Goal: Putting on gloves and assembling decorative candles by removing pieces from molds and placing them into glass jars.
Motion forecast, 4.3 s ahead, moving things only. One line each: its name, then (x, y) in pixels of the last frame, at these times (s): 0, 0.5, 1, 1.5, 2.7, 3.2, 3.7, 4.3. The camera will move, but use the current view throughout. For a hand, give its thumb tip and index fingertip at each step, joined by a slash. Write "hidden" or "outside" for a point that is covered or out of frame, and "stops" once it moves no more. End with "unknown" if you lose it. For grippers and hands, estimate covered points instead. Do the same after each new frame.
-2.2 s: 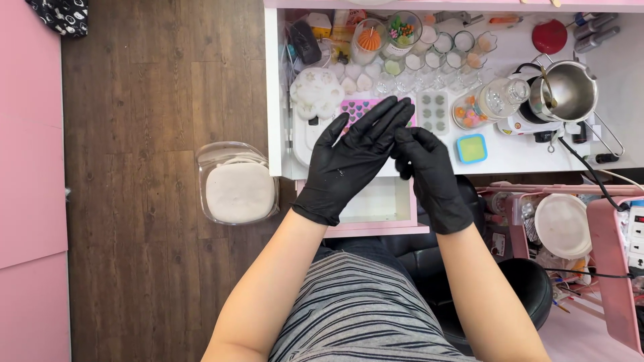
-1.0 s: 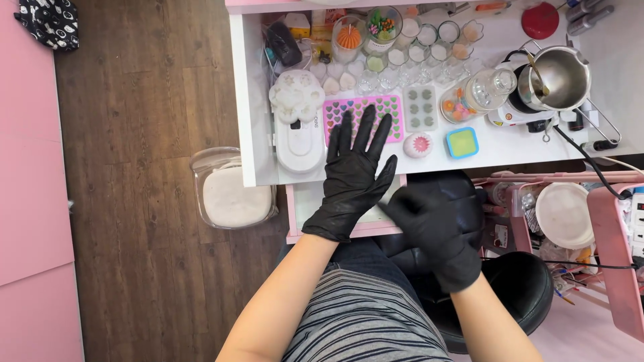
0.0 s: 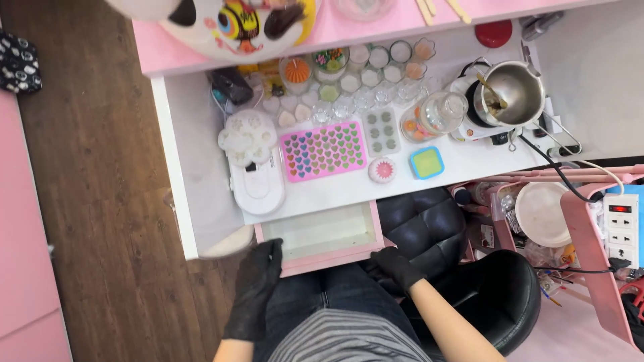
steel melting pot with wire handle: (512, 95) (512, 95) (512, 95) (537, 115) (355, 165) (349, 160) stops
white round silicone flower mold: (382, 171) (382, 171) (382, 171) (382, 171) (382, 171) (389, 163) (378, 146) (348, 186)
pink wax flower: (384, 170) (384, 170) (384, 170) (384, 170) (384, 170) (391, 161) (380, 144) hidden
left hand: (278, 247)/(278, 244) (334, 232)/(333, 222) (328, 225)/(329, 212) (335, 223)/(339, 207) (308, 202)/(305, 192) (311, 201)/(310, 190) (345, 182)/(345, 135) (353, 188)/(344, 177)
right hand: (374, 260)/(377, 258) (386, 212)/(380, 209) (528, 144)/(522, 141) (527, 143)/(525, 142) (403, 176)/(406, 178) (395, 154)/(405, 153) (396, 144)/(403, 142) (366, 177)/(356, 173)

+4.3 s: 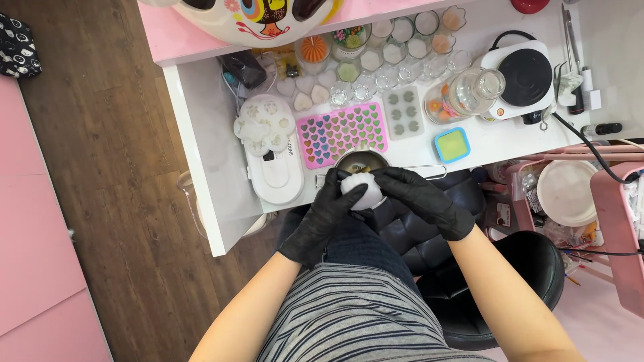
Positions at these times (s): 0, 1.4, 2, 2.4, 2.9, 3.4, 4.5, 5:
left hand: (367, 195)/(357, 180) (367, 191)/(349, 171) (357, 188)/(341, 170) (352, 202)/(350, 169) (356, 211)/(345, 198) (366, 210)/(358, 179) (359, 178)/(353, 162) (356, 166)/(356, 169)
right hand: (381, 183)/(370, 177) (374, 183)/(373, 178) (371, 185)/(385, 173) (381, 193)/(390, 181) (388, 188)/(376, 184) (380, 199)/(375, 177) (363, 177)/(372, 168) (388, 171)/(377, 169)

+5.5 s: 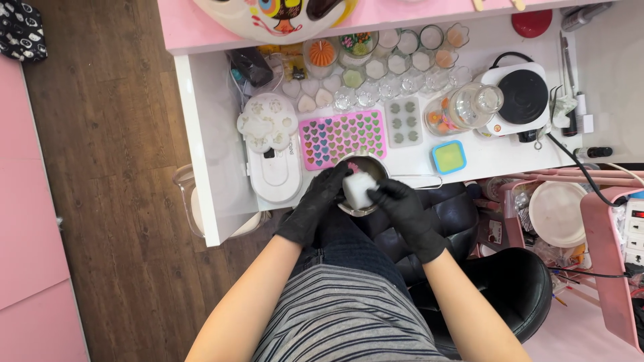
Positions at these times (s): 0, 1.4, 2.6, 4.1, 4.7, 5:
steel melting pot with wire handle: (361, 184) (361, 184) (361, 184) (332, 226) (233, 312) outside
yellow stirring spoon: hidden (329, 206) (329, 206) (329, 206) (237, 242) (203, 311)
white round silicone flower mold: (359, 190) hidden (300, 86) (300, 86) hidden hidden
left hand: (346, 167)/(351, 171) (293, 87)/(289, 76) (416, 146)/(414, 134) (326, 232)/(332, 227) (246, 331)/(253, 321) outside
right hand: (372, 195)/(372, 185) (457, 131)/(507, 93) (503, 115)/(533, 105) (343, 224)/(335, 208) (209, 315)/(203, 309) outside

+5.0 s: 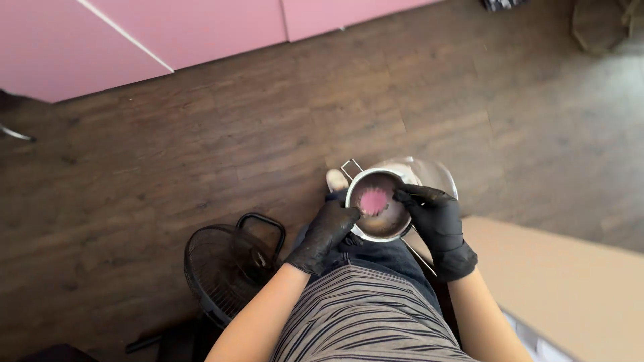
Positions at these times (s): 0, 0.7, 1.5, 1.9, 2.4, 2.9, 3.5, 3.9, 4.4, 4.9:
steel melting pot with wire handle: (379, 205) (385, 164) (362, 164) (366, 163) (371, 143) (371, 130) (428, 22) stops
yellow stirring spoon: (415, 198) (405, 198) (385, 169) stops
left hand: (356, 213)/(359, 206) (364, 179)/(369, 185) (345, 178)/(350, 184) (348, 176)/(352, 178) (352, 160)/(355, 158) (351, 148)/(354, 151) (300, 135)/(316, 128) (292, 138)/(306, 135) (280, 144)/(289, 139) (275, 151)/(288, 145)
right hand: (403, 199)/(401, 188) (417, 209)/(401, 190) (460, 130)/(452, 93) (442, 139)/(441, 128) (433, 179)/(440, 167) (432, 168)/(439, 154) (454, 85)/(471, 88) (458, 67)/(467, 53) (539, 72)/(502, 81) (534, 82)/(509, 88)

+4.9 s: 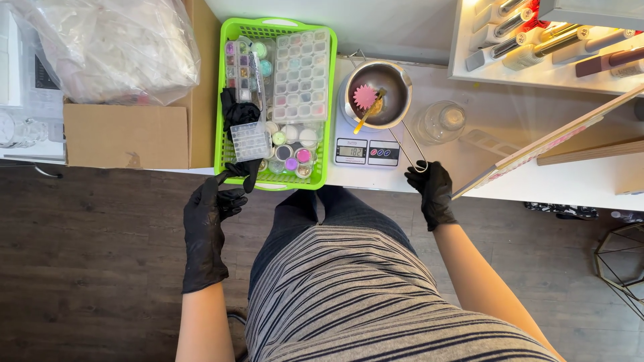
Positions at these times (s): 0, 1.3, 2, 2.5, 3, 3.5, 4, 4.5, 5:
steel melting pot with wire handle: (377, 95) (377, 95) (425, 202) outside outside outside outside outside outside
left hand: (211, 179)/(225, 176) (245, 181)/(252, 175) (332, 236)/(332, 222) outside outside outside outside outside outside
right hand: (435, 160)/(418, 161) (397, 180)/(421, 150) (401, 261)/(411, 263) outside outside outside outside outside outside

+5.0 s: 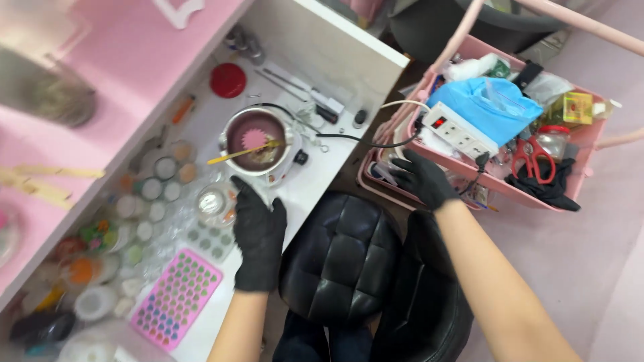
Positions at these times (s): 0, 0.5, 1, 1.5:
white power strip with red switch: (460, 134) (460, 134) (459, 114) (453, 110)
black plug with cord: (418, 125) (418, 125) (434, 127) (433, 134)
left hand: (279, 201)/(233, 178) (418, 121)/(409, 126) (445, 121)/(443, 117) (447, 129)/(440, 126)
right hand: (410, 152)/(401, 152) (402, 141)/(391, 137) (461, 131)/(474, 105) (455, 124)/(471, 108)

